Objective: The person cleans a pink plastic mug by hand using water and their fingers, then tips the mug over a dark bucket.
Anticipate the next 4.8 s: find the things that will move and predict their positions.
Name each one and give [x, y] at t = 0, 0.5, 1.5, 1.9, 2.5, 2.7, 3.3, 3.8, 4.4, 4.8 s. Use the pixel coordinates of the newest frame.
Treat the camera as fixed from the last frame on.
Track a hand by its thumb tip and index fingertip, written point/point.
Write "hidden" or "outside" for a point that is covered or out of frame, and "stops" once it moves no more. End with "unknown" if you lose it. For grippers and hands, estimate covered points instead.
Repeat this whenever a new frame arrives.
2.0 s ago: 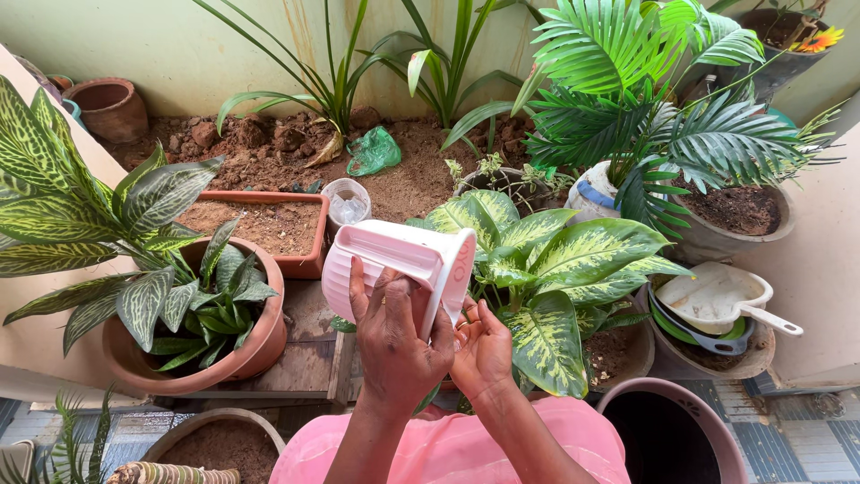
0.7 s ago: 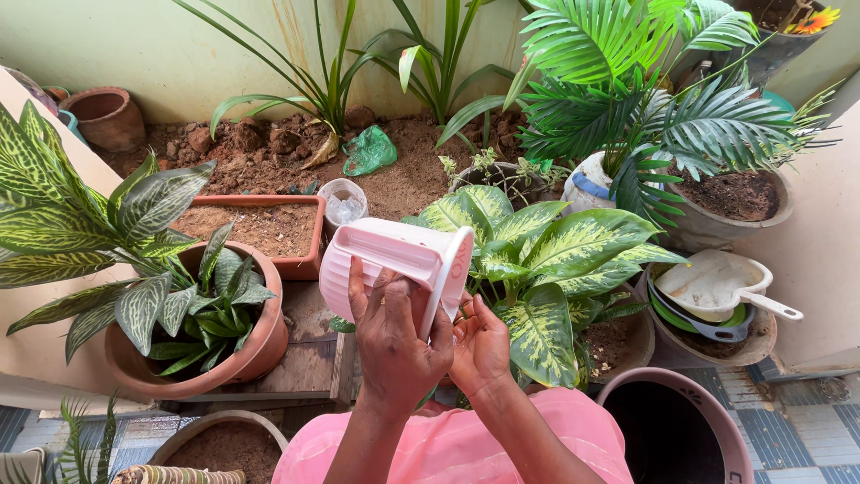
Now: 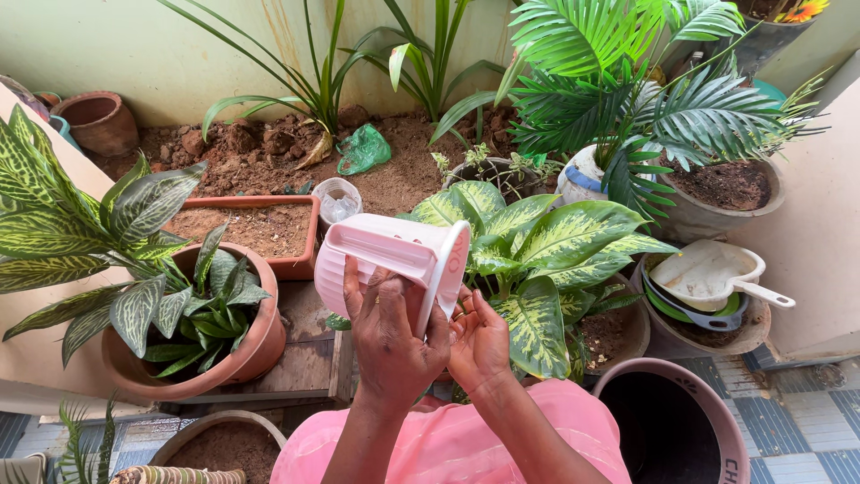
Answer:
pink plastic mug: [391, 269] [392, 269] [387, 271] [385, 272] [373, 275] [365, 275] [365, 275] [372, 271] [379, 273] [387, 272]
left hand: [430, 305]/[414, 279] [431, 308]/[415, 281] [426, 300]/[406, 276] [424, 302]/[402, 278] [412, 303]/[387, 276] [403, 302]/[379, 275] [398, 297]/[373, 270] [403, 296]/[376, 268] [413, 300]/[389, 272] [417, 300]/[395, 265]
right hand: [479, 294]/[456, 289] [483, 286]/[455, 277] [480, 284]/[449, 278] [479, 287]/[450, 282] [471, 293]/[438, 284] [470, 293]/[439, 284] [466, 291]/[436, 282] [471, 289]/[440, 279] [481, 287]/[449, 277] [491, 287]/[455, 278]

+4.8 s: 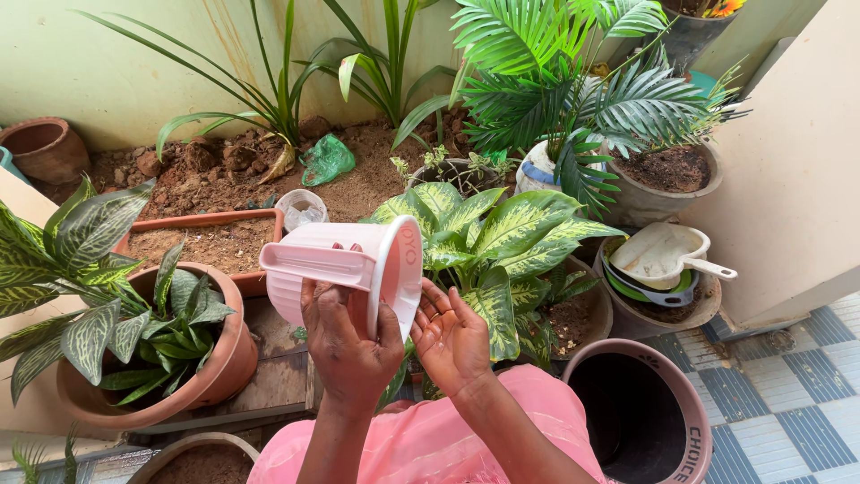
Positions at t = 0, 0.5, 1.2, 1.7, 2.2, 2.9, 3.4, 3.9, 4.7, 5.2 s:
pink plastic mug: [344, 277] [359, 273] [354, 278] [335, 281] [333, 283] [326, 284] [326, 285] [334, 281] [354, 282] [348, 297]
left hand: [377, 302]/[350, 270] [391, 298]/[361, 268] [389, 302]/[361, 271] [372, 304]/[339, 274] [369, 306]/[341, 280] [358, 304]/[327, 275] [361, 304]/[334, 281] [370, 302]/[343, 278] [384, 302]/[348, 274] [381, 315]/[344, 289]
right hand: [456, 286]/[421, 280] [477, 286]/[442, 276] [472, 293]/[437, 288] [465, 291]/[428, 287] [455, 295]/[420, 292] [452, 298]/[419, 293] [445, 297]/[408, 297] [452, 294]/[417, 289] [479, 288]/[442, 278] [472, 299]/[435, 292]

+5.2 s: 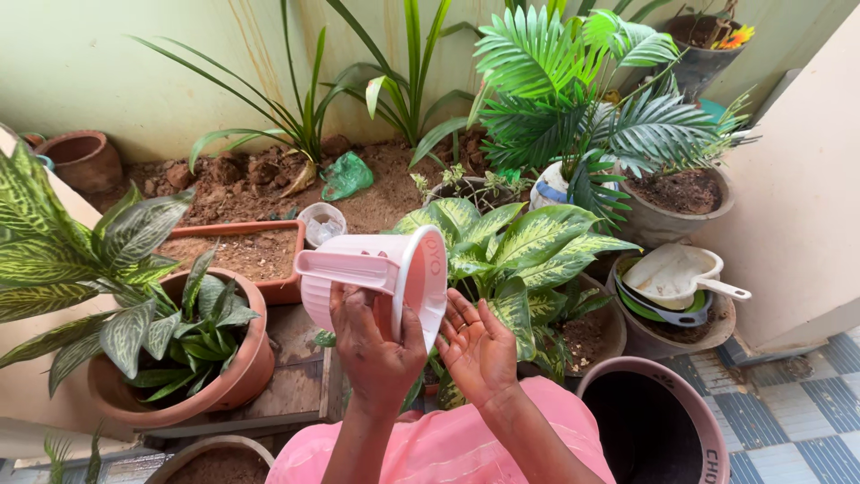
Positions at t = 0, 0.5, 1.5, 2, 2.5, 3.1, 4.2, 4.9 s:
pink plastic mug: [374, 285] [365, 290] [345, 290] [346, 286] [354, 285] [362, 284] [396, 246] [399, 226]
left hand: [403, 305]/[370, 278] [396, 308]/[368, 282] [378, 306]/[348, 283] [376, 303]/[349, 279] [381, 300]/[353, 276] [389, 300]/[364, 277] [427, 273]/[403, 245] [434, 259]/[413, 228]
right hand: [485, 299]/[450, 292] [481, 300]/[445, 295] [476, 296]/[441, 291] [475, 297]/[443, 293] [471, 299]/[439, 295] [472, 304]/[437, 303] [500, 275]/[462, 266] [484, 258]/[448, 250]

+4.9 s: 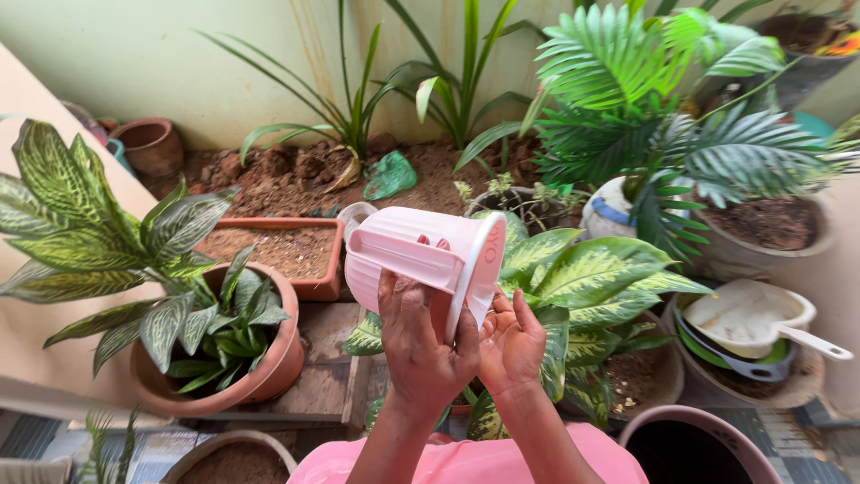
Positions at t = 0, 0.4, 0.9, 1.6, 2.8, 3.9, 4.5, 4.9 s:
pink plastic mug: [423, 266] [423, 259] [423, 257] [417, 261] [361, 293] [381, 298] [408, 306] [415, 306]
left hand: [461, 305]/[439, 271] [453, 300]/[443, 264] [457, 300]/[445, 268] [437, 287]/[409, 254] [382, 317]/[348, 282] [403, 322]/[371, 285] [431, 332]/[399, 292] [442, 326]/[417, 287]
right hand: [520, 291]/[480, 278] [509, 301]/[470, 289] [500, 306]/[465, 293] [472, 322]/[450, 310] [513, 280]/[487, 261] [513, 306]/[486, 286] [501, 319]/[481, 307] [500, 320]/[479, 306]

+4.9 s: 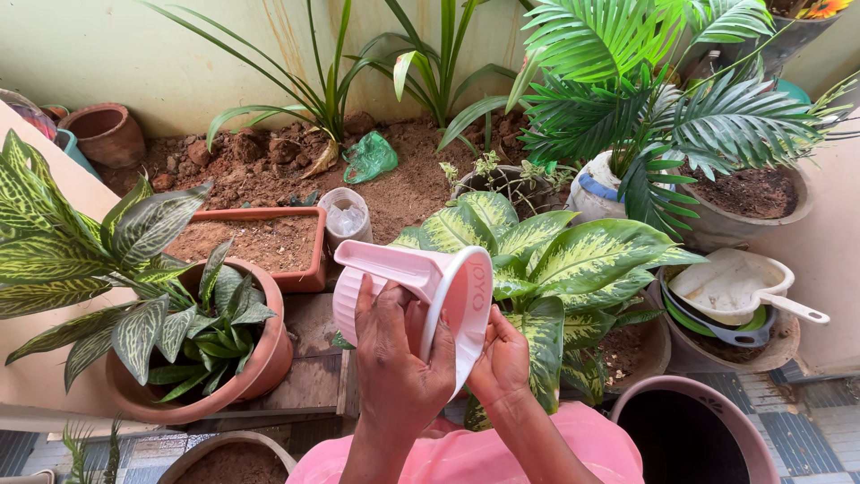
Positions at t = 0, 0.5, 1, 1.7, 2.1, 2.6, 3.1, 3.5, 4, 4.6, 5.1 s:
pink plastic mug: [413, 305] [422, 299] [423, 282] [430, 274] [432, 274] [408, 276] [382, 283] [377, 282] [386, 275] [404, 273] [402, 276]
left hand: [442, 323]/[413, 285] [441, 329]/[418, 276] [418, 331]/[411, 280] [440, 338]/[440, 295] [445, 339]/[443, 293] [419, 337]/[419, 297] [387, 333]/[381, 296] [385, 330]/[374, 296] [393, 324]/[380, 287] [411, 323]/[403, 287] [409, 321]/[401, 289]
right hand: [496, 307]/[473, 294] [500, 306]/[477, 293] [488, 312]/[467, 299] [488, 315]/[463, 304] [490, 314]/[466, 305] [482, 312]/[459, 306] [468, 309]/[451, 313] [473, 304]/[451, 307] [494, 293]/[456, 283] [498, 297]/[462, 294] [492, 300]/[458, 292]

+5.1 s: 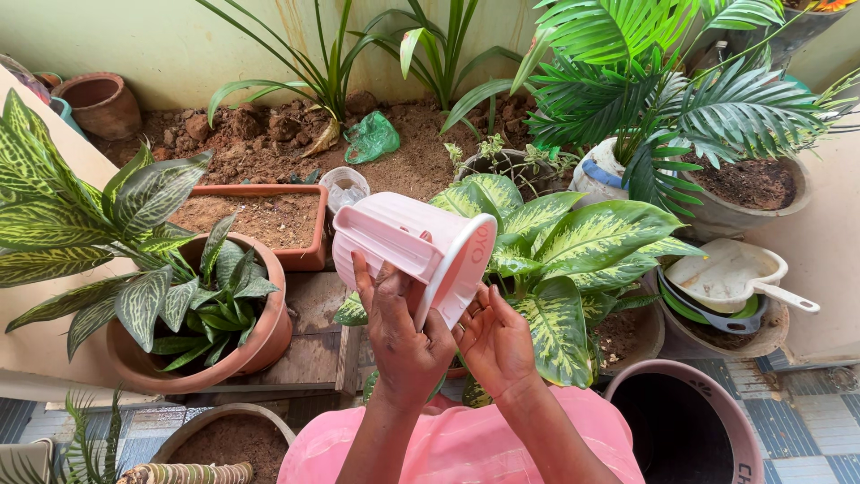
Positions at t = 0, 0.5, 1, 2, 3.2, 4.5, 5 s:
pink plastic mug: [411, 255] [423, 248] [461, 224] [497, 219] [421, 248] [423, 252] [429, 254]
left hand: [417, 301]/[411, 268] [427, 297]/[419, 261] [468, 281]/[466, 240] [504, 274]/[505, 229] [439, 295]/[436, 252] [448, 309]/[448, 269] [445, 313]/[453, 277]
right hand: [497, 283]/[463, 276] [514, 282]/[478, 269] [545, 280]/[508, 266] [580, 281]/[541, 264] [510, 292]/[467, 282] stops

